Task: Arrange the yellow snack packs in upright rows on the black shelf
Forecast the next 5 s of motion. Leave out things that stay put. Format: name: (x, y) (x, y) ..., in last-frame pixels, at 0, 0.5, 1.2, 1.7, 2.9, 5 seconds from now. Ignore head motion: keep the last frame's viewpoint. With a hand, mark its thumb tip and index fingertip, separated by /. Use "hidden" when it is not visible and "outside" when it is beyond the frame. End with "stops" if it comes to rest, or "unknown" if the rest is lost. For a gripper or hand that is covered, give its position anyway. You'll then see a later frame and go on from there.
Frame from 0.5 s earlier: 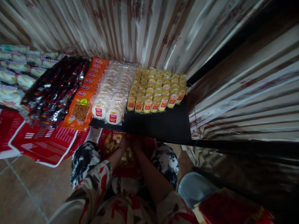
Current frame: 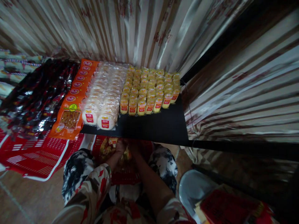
yellow snack pack with red label: hidden hidden (135, 152) (159, 134) (176, 101) (175, 102)

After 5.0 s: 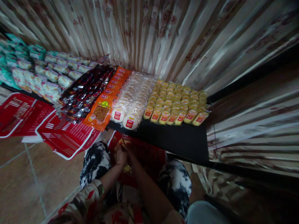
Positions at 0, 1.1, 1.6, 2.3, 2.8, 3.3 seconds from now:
yellow snack pack with red label: (122, 143) hidden (158, 162) (189, 136) (194, 123) (193, 122)

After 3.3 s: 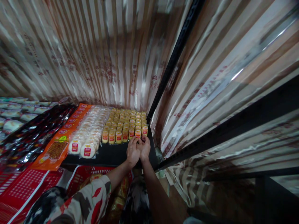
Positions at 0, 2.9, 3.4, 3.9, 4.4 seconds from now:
yellow snack pack with red label: hidden (103, 191) (120, 172) (143, 150) (147, 139)

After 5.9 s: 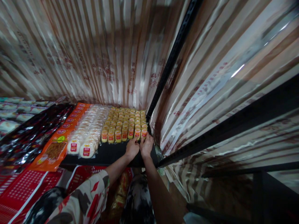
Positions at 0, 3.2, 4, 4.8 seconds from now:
yellow snack pack with red label: hidden (96, 187) (108, 168) (112, 146)
left hand: (136, 144)/(138, 137) (93, 187)/(97, 180) (105, 174)/(108, 162) (112, 153)/(110, 143)
right hand: (144, 137)/(146, 132) (99, 194)/(96, 186) (111, 174)/(112, 165) (114, 151)/(116, 144)

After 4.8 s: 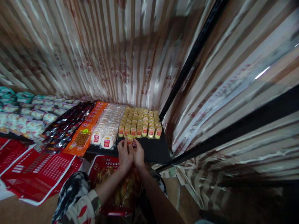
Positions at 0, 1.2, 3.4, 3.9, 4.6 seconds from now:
yellow snack pack with red label: (130, 141) (120, 134) stops
yellow snack pack with red label: hidden hidden (119, 181) (125, 174) (129, 144)
left hand: (130, 147)/(128, 138) (123, 144)/(124, 139) (115, 184)/(120, 180) (122, 180)/(124, 172) (124, 154)/(125, 145)
right hand: (131, 145)/(132, 140) (125, 142)/(122, 138) (121, 187)/(119, 181) (127, 172)/(129, 165) (130, 147)/(130, 143)

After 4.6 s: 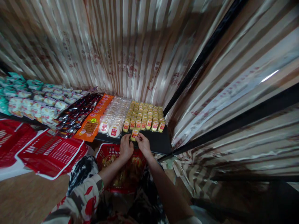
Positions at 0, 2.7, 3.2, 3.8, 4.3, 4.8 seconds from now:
yellow snack pack with red label: (135, 135) (132, 128) stops
yellow snack pack with red label: hidden hidden hidden (128, 154) (138, 139) (140, 131)

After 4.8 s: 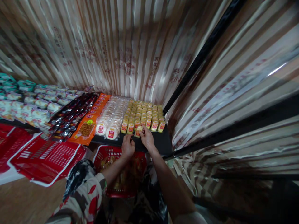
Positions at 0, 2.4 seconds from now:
left hand: (132, 142)/(133, 135) (116, 182)/(119, 180)
right hand: (141, 132)/(141, 126) (115, 179)/(112, 179)

